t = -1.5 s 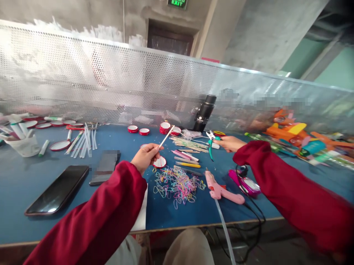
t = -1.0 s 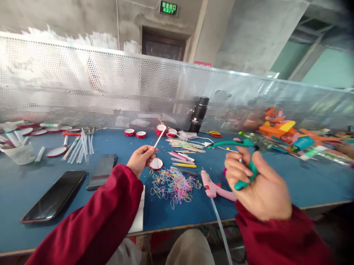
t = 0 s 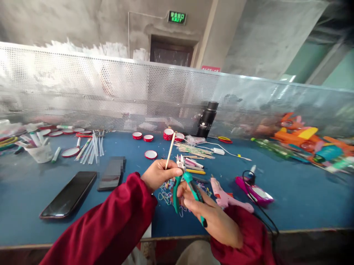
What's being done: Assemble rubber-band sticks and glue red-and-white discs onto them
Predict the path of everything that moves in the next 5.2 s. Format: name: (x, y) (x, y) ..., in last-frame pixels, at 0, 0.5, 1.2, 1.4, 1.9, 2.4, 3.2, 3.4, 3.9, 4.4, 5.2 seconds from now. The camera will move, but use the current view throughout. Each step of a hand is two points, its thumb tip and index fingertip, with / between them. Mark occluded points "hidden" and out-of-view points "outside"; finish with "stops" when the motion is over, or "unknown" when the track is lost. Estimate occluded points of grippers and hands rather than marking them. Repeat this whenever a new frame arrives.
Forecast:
long wooden stick: (170, 150) (172, 160) (171, 166) (171, 165) (157, 161) (150, 170) (155, 159) (157, 158) (160, 157) (157, 157) (153, 157)
green-handled cutting pliers: (185, 184) (198, 182) (198, 183) (198, 183) (195, 181) (188, 185) (187, 176) (187, 172) (187, 171) (184, 172) (185, 166)
left hand: (182, 170)/(180, 175) (171, 160)/(173, 162) (174, 166)/(173, 167) (173, 164)/(174, 163) (179, 165)/(170, 175) (174, 161)/(167, 175) (168, 153)/(166, 167) (161, 148)/(158, 162) (159, 150)/(156, 162) (157, 151)/(154, 162) (167, 151)/(164, 163)
right hand: (186, 198)/(179, 196) (195, 194)/(193, 189) (194, 192)/(190, 188) (195, 192)/(191, 191) (192, 191)/(186, 179) (184, 193)/(179, 180) (185, 181)/(184, 176) (186, 176)/(183, 172) (185, 174)/(184, 173) (183, 173)/(181, 175) (179, 172)/(179, 168)

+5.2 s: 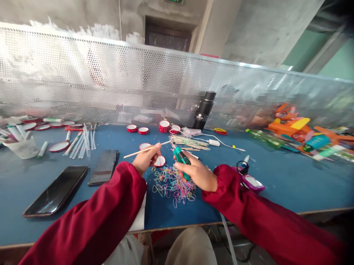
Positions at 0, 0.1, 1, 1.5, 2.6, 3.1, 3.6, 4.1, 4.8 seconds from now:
long wooden stick: (147, 149) (144, 155) (144, 159) (145, 160) (144, 165) (144, 163) (146, 166) stops
green-handled cutting pliers: (180, 158) (177, 160) (179, 169) (178, 168) (182, 145) (173, 145) (164, 146) stops
short wooden stick piece: hidden hidden hidden (166, 146) (154, 146) (155, 142) (159, 143) (164, 149) (173, 158)
left hand: (161, 143)/(159, 155) (171, 153)/(165, 163) (165, 151)/(164, 160) (165, 153)/(166, 160) (156, 139)/(152, 147) (155, 140)/(153, 140) (159, 143)/(157, 143) (169, 148)/(166, 152) (175, 157)/(168, 159)
right hand: (174, 164)/(174, 160) (173, 168)/(173, 161) (181, 181)/(175, 164) (179, 186)/(176, 178) (182, 157)/(179, 146) unknown

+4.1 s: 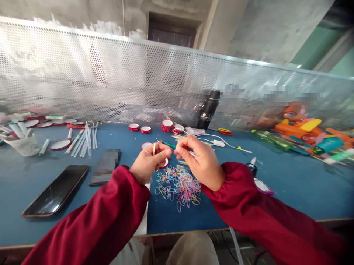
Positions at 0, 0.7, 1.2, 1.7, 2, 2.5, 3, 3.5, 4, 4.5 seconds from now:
long wooden stick: (152, 166) (150, 169) (157, 168) (144, 153) (140, 149) (135, 144) hidden hidden hidden hidden
short wooden stick piece: (168, 150) (178, 161) (177, 162) (193, 161) (185, 166) hidden hidden hidden (171, 156) (166, 151)
left hand: (174, 150)/(170, 153) (181, 160)/(173, 161) (181, 159)/(176, 170) (149, 136)/(156, 138) (146, 137)/(151, 140) (138, 147)/(134, 138) (145, 145)/(145, 140) (158, 147)/(159, 144) (170, 158)/(172, 152) (167, 154)/(167, 150)
right hand: (176, 149)/(176, 152) (178, 160)/(183, 166) (179, 159)/(183, 166) (194, 159)/(196, 162) (189, 165)/(185, 166) (177, 150)/(172, 152) (167, 156)/(171, 155) (172, 145)/(170, 145) (171, 152)/(173, 146) (217, 151)/(212, 149)

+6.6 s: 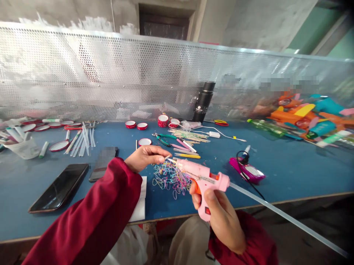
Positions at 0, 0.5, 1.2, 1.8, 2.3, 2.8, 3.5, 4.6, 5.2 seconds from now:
pink hot glue gun: (204, 179) (202, 177) (203, 176) (202, 176) (201, 177) (200, 178) (203, 177) (202, 175) (249, 163)
short wooden stick piece: (168, 158) (167, 158) (168, 158) (167, 157) (167, 158) (166, 158) (167, 158) (166, 157) (160, 151)
left hand: (166, 161)/(170, 155) (166, 161)/(170, 156) (165, 160)/(169, 156) (165, 160)/(169, 156) (165, 160)/(169, 156) (165, 160)/(169, 156) (165, 160)/(169, 156) (164, 160)/(167, 156) (156, 152)/(162, 150)
right hand: (206, 188)/(190, 189) (203, 186)/(190, 190) (203, 186)/(191, 191) (200, 185)/(191, 190) (199, 189)/(190, 192) (197, 188)/(189, 193) (200, 189)/(192, 193) (202, 185)/(188, 189) (239, 170)/(229, 165)

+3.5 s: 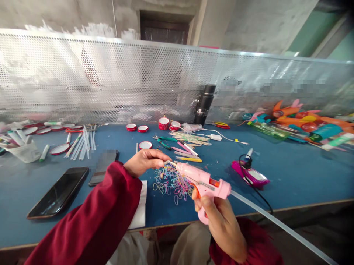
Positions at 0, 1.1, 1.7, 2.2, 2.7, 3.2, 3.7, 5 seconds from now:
pink hot glue gun: (205, 183) (204, 182) (255, 169) (228, 177) (218, 174) stops
red-and-white disc with a stick: hidden hidden (161, 159) (161, 159) (161, 159) (152, 158) (176, 155) (169, 172)
short wooden stick piece: (167, 162) (167, 161) (160, 155) (159, 151) (153, 140) (147, 134) (154, 142) (161, 150)
left hand: (165, 165)/(170, 160) (164, 165)/(168, 160) (157, 156)/(163, 154) (155, 153)/(160, 152) (149, 143)/(151, 143) (143, 138)/(148, 134) (153, 144)/(157, 140) (161, 151)/(164, 148)
right hand: (202, 195)/(193, 199) (203, 192)/(190, 195) (242, 175)/(231, 170) (227, 178)/(226, 177) (196, 161)/(197, 158) (147, 160)/(157, 150) (175, 162)/(179, 144) (170, 181)/(167, 157)

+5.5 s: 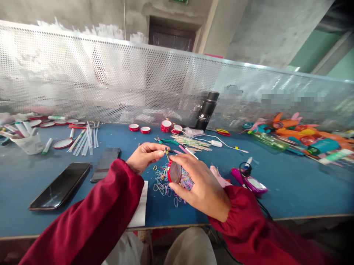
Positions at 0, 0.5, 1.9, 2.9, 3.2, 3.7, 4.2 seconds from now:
red-and-white disc with a stick: (174, 172) (174, 172) (179, 160) (164, 170) stops
left hand: (166, 153)/(168, 150) (165, 152)/(168, 149) (171, 157)/(171, 161) (162, 143)/(167, 145) (160, 141)/(168, 145) (163, 146)/(161, 148) (164, 147)/(159, 149)
right hand: (172, 182)/(171, 158) (172, 181)/(171, 157) (182, 154)/(183, 160) (168, 162)/(169, 166) (169, 162)/(169, 166) (168, 162)/(171, 167) (166, 163)/(168, 167)

